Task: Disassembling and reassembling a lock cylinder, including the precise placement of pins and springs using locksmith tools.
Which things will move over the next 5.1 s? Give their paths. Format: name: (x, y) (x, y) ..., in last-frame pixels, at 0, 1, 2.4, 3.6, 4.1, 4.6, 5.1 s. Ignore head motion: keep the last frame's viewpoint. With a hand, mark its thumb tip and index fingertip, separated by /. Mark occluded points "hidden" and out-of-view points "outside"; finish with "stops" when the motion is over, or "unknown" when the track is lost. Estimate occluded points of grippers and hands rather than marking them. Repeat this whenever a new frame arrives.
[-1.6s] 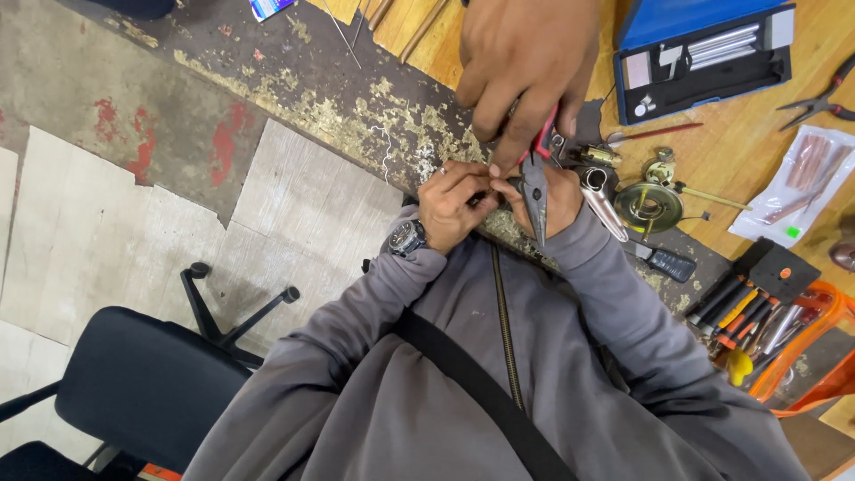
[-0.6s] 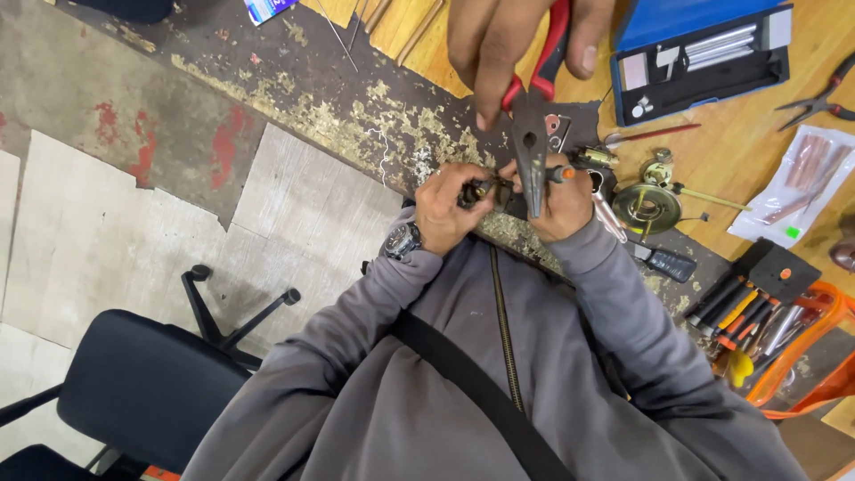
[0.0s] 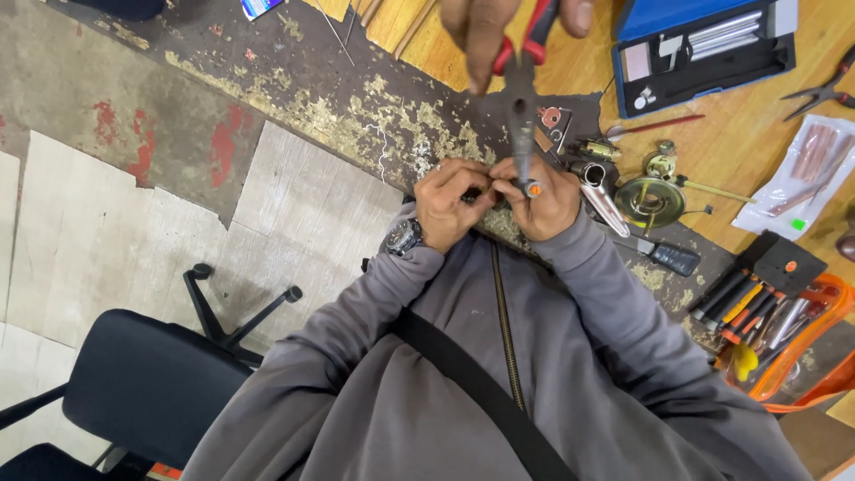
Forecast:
small metal lock cylinder: (472, 195) (471, 194) (525, 211) (486, 192) (481, 193) (482, 194) (501, 180)
black precision screwdriver with orange cap: (526, 186) hidden (584, 186) (563, 171) (551, 170) (548, 166) (549, 154)
left hand: (501, 181)/(487, 188) (494, 176)/(483, 188) (536, 216)/(517, 208) (495, 189)/(496, 178) (494, 189)/(496, 179) (497, 187)/(499, 176) (501, 185)/(505, 174)
right hand: (494, 181)/(501, 172) (487, 169)/(509, 170) (565, 194)/(546, 184) (533, 165)/(542, 167) (525, 168)/(533, 172) (524, 163)/(527, 167) (525, 160)/(534, 159)

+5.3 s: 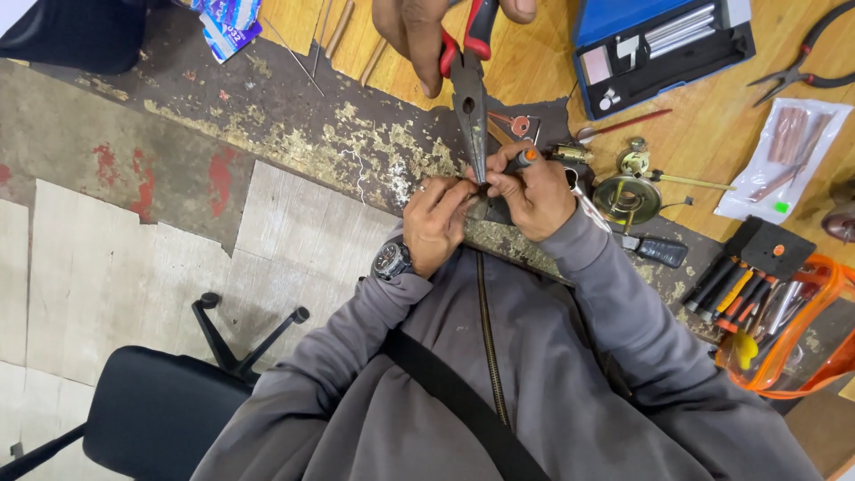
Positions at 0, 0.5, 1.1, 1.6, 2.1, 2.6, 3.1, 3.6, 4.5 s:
black precision screwdriver with orange cap: (517, 162) (506, 170) (505, 169) (504, 172) (501, 175) stops
right hand: (494, 172)/(502, 169) (483, 173)/(489, 170) (475, 178)/(481, 171) (484, 180)/(488, 171) (477, 175)/(482, 172) (475, 184)/(482, 177) stops

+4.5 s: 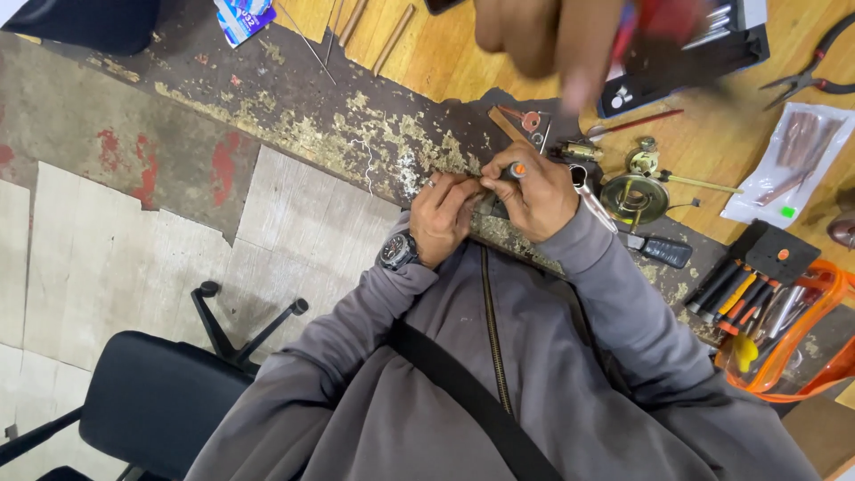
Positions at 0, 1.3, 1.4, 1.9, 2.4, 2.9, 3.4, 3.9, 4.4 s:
black precision screwdriver with orange cap: (510, 172) (540, 167) (534, 169) (534, 172) (533, 166) (525, 169) (521, 171) (510, 178) (507, 183)
left hand: (477, 191)/(482, 186) (487, 199)/(466, 177) (489, 199)/(465, 176) (465, 183)/(463, 176) (477, 194)/(466, 183) (464, 189)/(451, 182) (468, 187)/(459, 170) (478, 192)/(475, 173) (474, 193)/(471, 177)
right hand: (484, 175)/(490, 170) (510, 169)/(521, 171) (505, 170)/(515, 172) (508, 171)/(516, 173) (507, 165)/(515, 167) (496, 172)/(506, 172) (489, 174)/(500, 172) (485, 177)/(493, 176) (480, 185)/(488, 182)

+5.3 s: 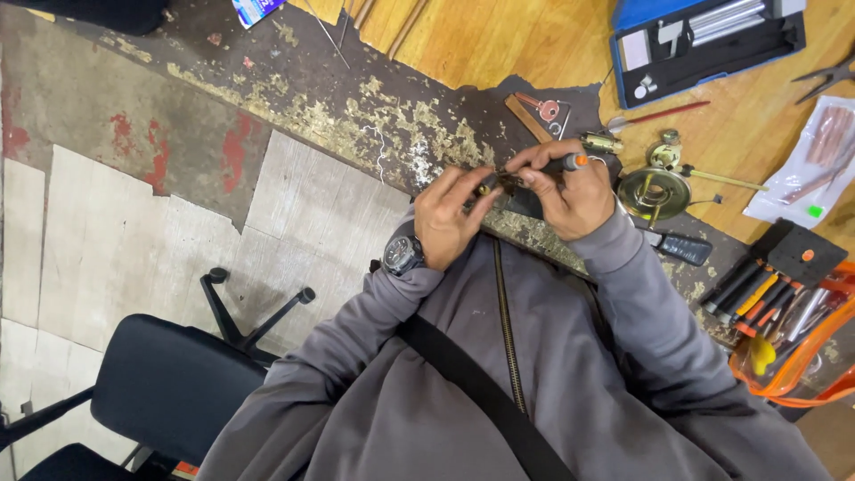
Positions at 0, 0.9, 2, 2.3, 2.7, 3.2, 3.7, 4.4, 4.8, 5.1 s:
small metal lock cylinder: (489, 183) (490, 183) (501, 183) (502, 181) (499, 180) (506, 174) (495, 177) (494, 181) (493, 183) (511, 163)
black precision screwdriver with orange cap: (556, 164) (538, 168) (554, 164) (544, 168) (537, 166) (549, 162) (546, 162) (546, 168) (545, 168) (612, 160)
left hand: (496, 189)/(490, 169) (496, 181)/(496, 165) (510, 183)/(505, 177) (506, 182)/(506, 177) (501, 177)/(502, 175) (504, 171)/(508, 164) (502, 178)/(501, 160) (502, 180)/(504, 166) (504, 182)/(502, 178) (523, 174)/(519, 146)
right hand: (521, 166)/(534, 166) (512, 168)/(519, 167) (523, 166)/(532, 166) (516, 169)/(524, 166) (514, 167)/(519, 164) (518, 163)/(524, 162) (519, 165)/(527, 163) (516, 165)/(522, 164) (516, 168)/(523, 167) (565, 156)/(578, 154)

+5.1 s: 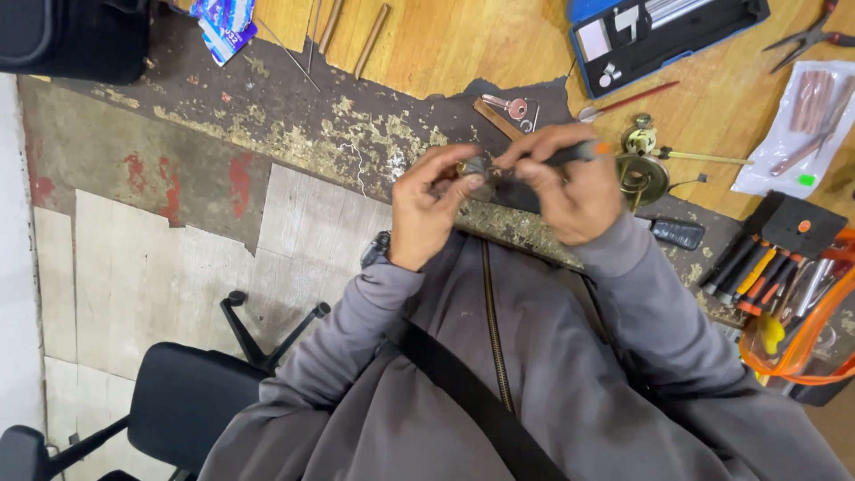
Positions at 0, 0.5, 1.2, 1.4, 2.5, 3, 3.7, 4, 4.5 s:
small metal lock cylinder: (473, 167) (487, 181) (475, 179) (476, 179) (465, 178) (466, 181) (469, 181) stops
black precision screwdriver with orange cap: (564, 155) (624, 159) (526, 162) (522, 163) (519, 165) (516, 164) (521, 166) (524, 159) (531, 158)
left hand: (486, 176)/(478, 150) (498, 199)/(487, 168) (485, 184)/(482, 184) (483, 184)/(482, 186) (470, 180)/(468, 164) (476, 182)/(474, 166) (474, 181)/(474, 165) (478, 183)/(467, 166) (477, 180)/(473, 172)
right hand: (518, 156)/(531, 153) (583, 162)/(604, 154) (496, 165)/(504, 167) (497, 164)/(501, 168) (491, 165)/(506, 129) (488, 166)/(495, 163) (492, 163)/(498, 162) (500, 155)/(505, 156) (502, 159)/(511, 160)

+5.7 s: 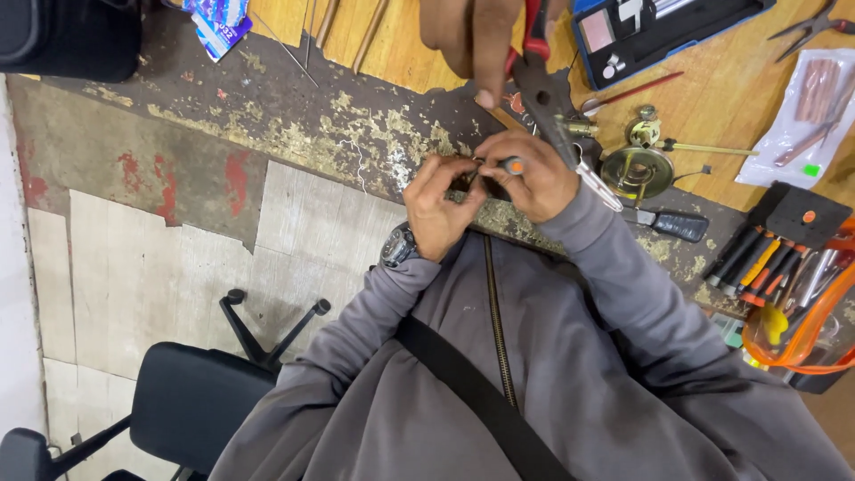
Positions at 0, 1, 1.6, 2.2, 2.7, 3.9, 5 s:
black precision screwdriver with orange cap: (504, 166) (496, 174) (549, 158) (517, 172) (533, 166) (500, 186) hidden
left hand: (479, 172)/(478, 163) (479, 175)/(475, 164) (477, 177)/(474, 167) (473, 187)/(459, 167) (476, 192)/(466, 166) (476, 183)/(467, 164) (471, 190)/(464, 172)
right hand: (479, 168)/(483, 164) (477, 178)/(482, 165) (530, 169)/(524, 163) (512, 182)/(515, 169) (510, 170)/(505, 159) (461, 183)/(468, 173) (466, 181)/(469, 172)

